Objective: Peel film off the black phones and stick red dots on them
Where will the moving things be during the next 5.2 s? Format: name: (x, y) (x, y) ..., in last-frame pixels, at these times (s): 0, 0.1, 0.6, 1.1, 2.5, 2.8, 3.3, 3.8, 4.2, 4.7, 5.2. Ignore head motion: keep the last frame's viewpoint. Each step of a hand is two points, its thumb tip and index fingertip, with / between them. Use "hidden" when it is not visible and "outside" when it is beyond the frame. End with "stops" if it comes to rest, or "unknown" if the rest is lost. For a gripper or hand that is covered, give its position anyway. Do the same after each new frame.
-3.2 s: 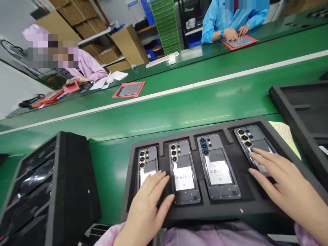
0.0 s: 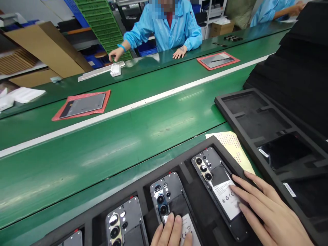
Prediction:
black phone with gold camera rings: (72, 241) (72, 241) (72, 241) (72, 241) outside outside outside outside outside outside outside
black phone with gold camera rings: (221, 190) (221, 190) (221, 190) (221, 190) (237, 179) (237, 199) (180, 223) (188, 222) (190, 226) (190, 219) (185, 233)
right hand: (244, 204)/(231, 189) (250, 203)/(234, 190) (262, 198)/(246, 183) (266, 197)/(249, 182) (235, 175)/(225, 160) (229, 192)/(219, 160) (174, 229)/(157, 199) (186, 213)/(171, 183) (179, 201)/(180, 179) (191, 181)/(204, 198) (191, 199)/(210, 223)

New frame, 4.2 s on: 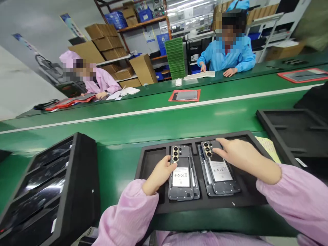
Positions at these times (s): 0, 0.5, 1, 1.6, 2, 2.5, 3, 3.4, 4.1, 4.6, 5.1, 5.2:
black phone with gold camera rings: (181, 173) (182, 173) (183, 175) (184, 173) (186, 174) (186, 171) (204, 158) (226, 160) (234, 195) (220, 170) (215, 172) (215, 173)
black phone with gold camera rings: (194, 178) (194, 178) (194, 178) (194, 178) (194, 178) (197, 178) (202, 163) (225, 154) (230, 183) (216, 171) (211, 172) (212, 174)
black phone with blue camera rings: (208, 178) (208, 178) (208, 178) (208, 178) (208, 178) (203, 172) (212, 167) (230, 168) (238, 205) (225, 169) (218, 170) (219, 171)
black phone with gold camera rings: (219, 167) (218, 169) (215, 171) (214, 174) (215, 174) (214, 168) (222, 164) (231, 175) (245, 218) (229, 167) (221, 170) (222, 171)
left hand: (176, 163)/(176, 161) (180, 158)/(176, 165) (184, 157)/(176, 168) (183, 160)/(181, 168) (183, 154)/(183, 158) (186, 155)/(183, 157) (204, 140)/(208, 143) (243, 197)/(211, 146) (252, 237)/(224, 175) (207, 138)/(207, 139) (204, 135)/(208, 136) (206, 136)/(209, 137)
right hand: (217, 149)/(218, 142) (224, 149)/(231, 160) (221, 158)/(233, 167) (225, 154)/(226, 163) (221, 155)/(216, 154) (208, 150)/(210, 154) (229, 147)/(221, 137) (229, 180)/(237, 142) (229, 193)/(229, 175) (217, 167)/(213, 153) (214, 151)/(206, 146) (216, 152)/(206, 146)

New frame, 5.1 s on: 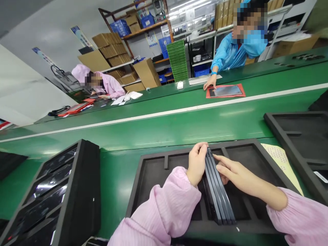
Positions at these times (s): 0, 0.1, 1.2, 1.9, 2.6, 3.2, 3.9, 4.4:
black phone with gold camera rings: (217, 186) (217, 187) (233, 202) (243, 237) (245, 242) (244, 245) (251, 233) (220, 194)
black phone with gold camera rings: (213, 187) (213, 189) (233, 203) (240, 239) (243, 243) outside (251, 235) (214, 192)
black phone with blue camera rings: (220, 185) (221, 187) (230, 190) (236, 221) (238, 225) (235, 228) (244, 217) (224, 190)
black phone with gold camera rings: (224, 184) (225, 186) (228, 187) (235, 210) (237, 214) (236, 215) (240, 208) (228, 191)
left hand: (204, 145)/(208, 146) (207, 146)/(210, 147) (231, 210)/(214, 179) (226, 214)/(222, 195) (226, 213)/(224, 196) (224, 217)/(223, 196) (227, 214)/(227, 191) (221, 184)/(223, 188)
right hand: (215, 164)/(207, 156) (217, 164)/(207, 156) (230, 220)/(229, 190) outside/(243, 217) outside/(245, 221) outside/(246, 222) outside/(249, 214) (216, 146)/(214, 139)

